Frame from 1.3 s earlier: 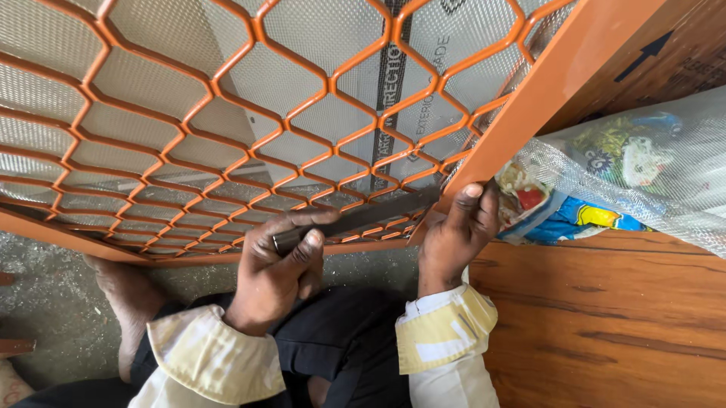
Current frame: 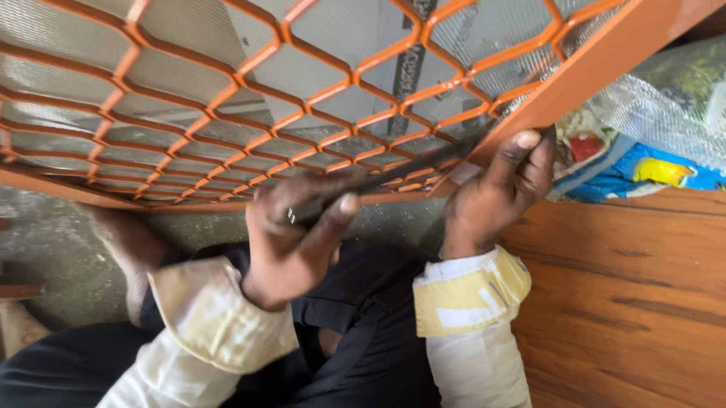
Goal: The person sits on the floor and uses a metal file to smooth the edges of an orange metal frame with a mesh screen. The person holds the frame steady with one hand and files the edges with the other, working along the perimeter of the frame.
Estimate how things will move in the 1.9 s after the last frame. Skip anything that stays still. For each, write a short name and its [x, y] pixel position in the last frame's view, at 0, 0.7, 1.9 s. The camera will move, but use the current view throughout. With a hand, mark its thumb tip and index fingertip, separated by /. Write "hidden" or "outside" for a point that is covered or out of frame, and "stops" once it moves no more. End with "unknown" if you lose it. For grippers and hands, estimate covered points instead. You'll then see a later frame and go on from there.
dark flat metal file: [383, 178] [293, 246] [383, 181]
left hand: [343, 207]/[348, 189] [259, 274]/[259, 255] [358, 197]/[355, 187]
right hand: [530, 135]/[521, 106] [472, 125]/[548, 102] [592, 199]/[527, 114]

